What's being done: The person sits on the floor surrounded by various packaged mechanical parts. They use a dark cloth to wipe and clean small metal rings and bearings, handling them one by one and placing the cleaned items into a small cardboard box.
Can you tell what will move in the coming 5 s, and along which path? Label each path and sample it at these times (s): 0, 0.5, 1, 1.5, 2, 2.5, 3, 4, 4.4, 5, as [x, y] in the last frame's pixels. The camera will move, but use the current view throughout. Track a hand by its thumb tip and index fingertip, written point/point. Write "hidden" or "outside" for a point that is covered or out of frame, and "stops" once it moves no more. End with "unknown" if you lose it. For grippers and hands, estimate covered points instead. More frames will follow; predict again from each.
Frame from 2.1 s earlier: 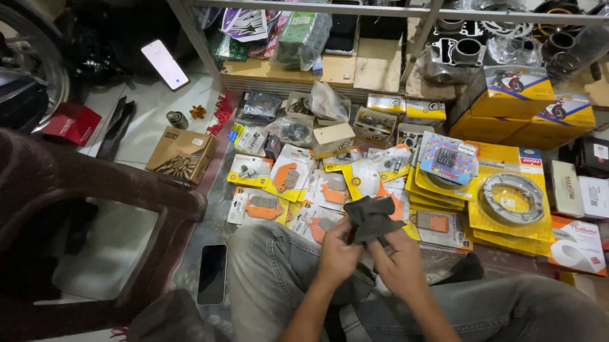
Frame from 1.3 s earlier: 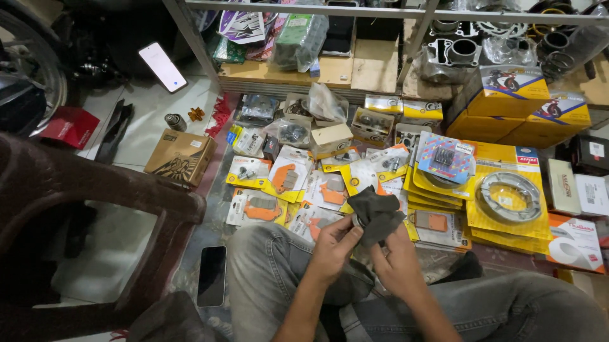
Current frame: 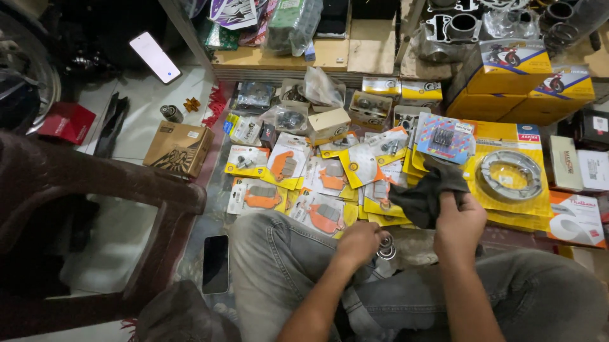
dark cloth: [428, 195] [415, 195] [391, 191] [402, 183] [397, 209] [417, 213] [406, 227] [364, 227] [361, 227] [370, 246]
small yellow and white cardboard box: [329, 124] [329, 124] [329, 124] [341, 123] [349, 186] [359, 196] [359, 210] [358, 206] [366, 206] [373, 210]
left hand: [388, 233]/[378, 234] [394, 234]/[383, 226] [376, 203]/[366, 191] [325, 139]/[320, 118] [335, 193]/[328, 167] [336, 204]/[347, 184] [336, 188]/[358, 190] [329, 187]/[356, 180] [344, 190]/[362, 209] [356, 193]/[373, 193]
right hand: [443, 188]/[438, 188] [421, 196]/[422, 194] [398, 202]/[396, 196] [406, 194]/[405, 182] [399, 215]/[398, 200] [421, 215]/[424, 202] [416, 229]/[409, 215] [360, 249]/[357, 221] [370, 234]/[375, 205] [367, 244]/[361, 230]

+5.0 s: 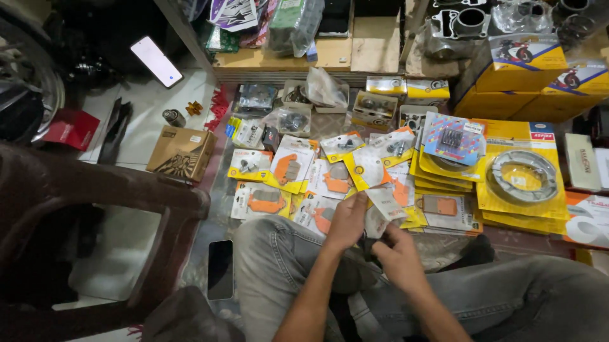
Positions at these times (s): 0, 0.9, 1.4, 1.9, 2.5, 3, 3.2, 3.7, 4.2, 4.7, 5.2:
dark cloth: [377, 247] [376, 224] [389, 243] [388, 234] [387, 223] [394, 215] [396, 213] [390, 220] [383, 228] [396, 222] [414, 213]
small yellow and white cardboard box: [381, 212] [370, 212] [383, 223] [376, 223] [376, 220] [377, 218] [383, 219] [388, 233] [376, 217] [383, 225] [375, 224]
left hand: [364, 193]/[381, 194] [350, 193]/[368, 205] [370, 196]/[385, 194] [352, 195]/[369, 204] [355, 193]/[377, 188] [358, 193]/[377, 197] [361, 199]/[375, 209] [365, 198]/[387, 200] [354, 191]/[376, 190] [363, 195]/[383, 207] [356, 191]/[374, 201]
right hand: [375, 246]/[368, 231] [377, 242]/[374, 208] [379, 251]/[374, 243] [378, 245]/[365, 230] [384, 226]/[372, 203] [376, 244]/[367, 235] [392, 222]/[384, 205] [388, 258]/[376, 251] [386, 231]/[376, 212] [383, 263]/[384, 255] [428, 228]/[420, 203]

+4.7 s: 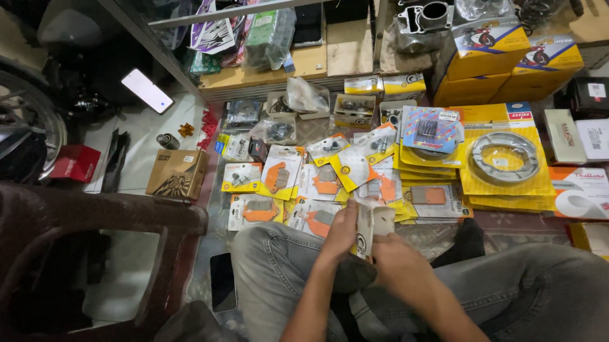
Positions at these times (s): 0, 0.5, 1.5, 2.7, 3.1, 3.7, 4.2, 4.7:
dark cloth: [385, 223] [398, 213] [379, 246] [386, 226] [386, 221] [388, 212] [484, 199] [453, 199]
small yellow and white cardboard box: [373, 228] [365, 228] [365, 228] [367, 223] [371, 224] [362, 220] [389, 267] [368, 225]
left hand: [351, 200]/[374, 209] [344, 197]/[364, 205] [346, 200]/[363, 206] [351, 214]/[363, 190] [354, 214]/[364, 190] [333, 196]/[357, 191] [352, 214]/[405, 216] [342, 200]/[367, 201]
right hand: [378, 265]/[378, 258] [413, 226]/[402, 203] [368, 248]/[367, 243] [380, 231]/[368, 210] [388, 228]/[375, 207] [404, 226]/[396, 205] [506, 211]/[493, 184] [470, 217]/[476, 197]

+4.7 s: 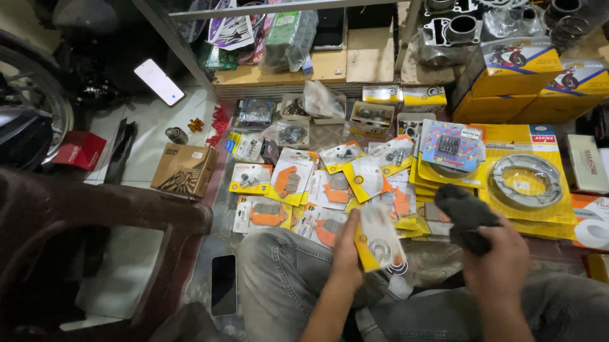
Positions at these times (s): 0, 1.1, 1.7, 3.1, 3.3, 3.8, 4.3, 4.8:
dark cloth: [466, 219] [393, 223] [442, 212] [392, 236] [378, 240] [383, 236] [379, 238] [389, 225]
small yellow and white cardboard box: [377, 238] [380, 233] [404, 242] [351, 222] [345, 222] [348, 211] [343, 203] [360, 213]
left hand: [352, 212]/[377, 215] [370, 225]/[385, 215] [411, 270]/[401, 223] [325, 212]/[348, 202] [324, 212]/[345, 203] [338, 210]/[338, 198] [360, 214]/[346, 199] [379, 232]/[365, 207]
right hand: [484, 238]/[490, 217] [405, 242]/[406, 223] [461, 220]/[454, 205] [404, 240]/[401, 228] [384, 253]/[388, 238] [389, 241]/[387, 231] [381, 244]/[383, 226] [386, 236]/[395, 222]

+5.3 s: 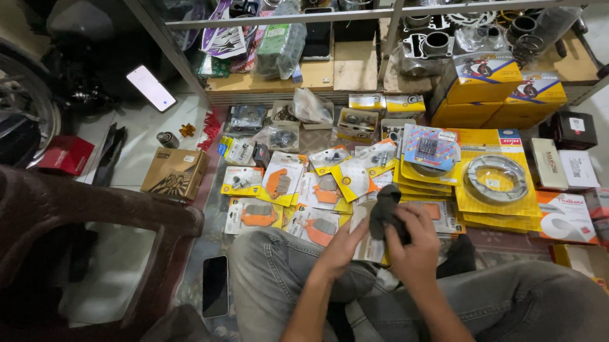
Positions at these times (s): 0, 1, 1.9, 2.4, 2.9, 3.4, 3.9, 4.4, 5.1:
dark cloth: [386, 213] [388, 233] hidden hidden hidden hidden hidden hidden hidden
small yellow and white cardboard box: [369, 233] [363, 230] [372, 234] [338, 210] [344, 209] [376, 224] [384, 230] [385, 231] [346, 218]
short stack of metal bearings: hidden hidden hidden [382, 255] [384, 260] [389, 236] hidden hidden [354, 231]
left hand: [365, 220]/[378, 214] [348, 211]/[358, 208] [351, 231]/[359, 214] [316, 209]/[330, 200] [322, 206]/[336, 199] [354, 212]/[372, 209] [364, 218]/[382, 219] [365, 218]/[382, 220] [327, 203]/[361, 197]
right hand: [389, 226]/[396, 209] [388, 231]/[385, 218] unknown

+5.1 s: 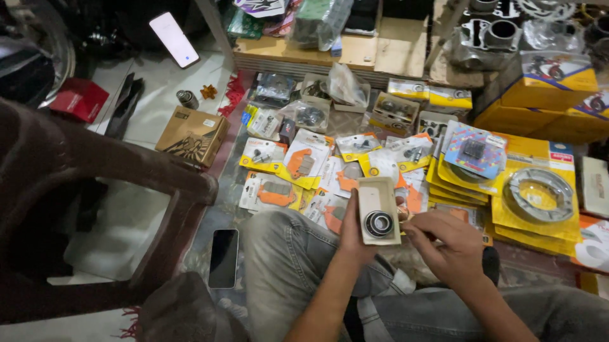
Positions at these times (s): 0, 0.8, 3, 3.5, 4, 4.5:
small yellow and white cardboard box: [378, 211] [336, 145] [463, 91] stops
tall stack of metal bearings: [187, 99] [187, 99] hidden hidden [401, 232] [393, 231]
left hand: [353, 191]/[390, 190] [332, 178]/[335, 171] unknown
right hand: [405, 232]/[406, 223] [353, 156]/[363, 139] [341, 24]/[343, 12] [396, 87]/[386, 78] [430, 231]/[417, 217] [419, 227]/[409, 218]

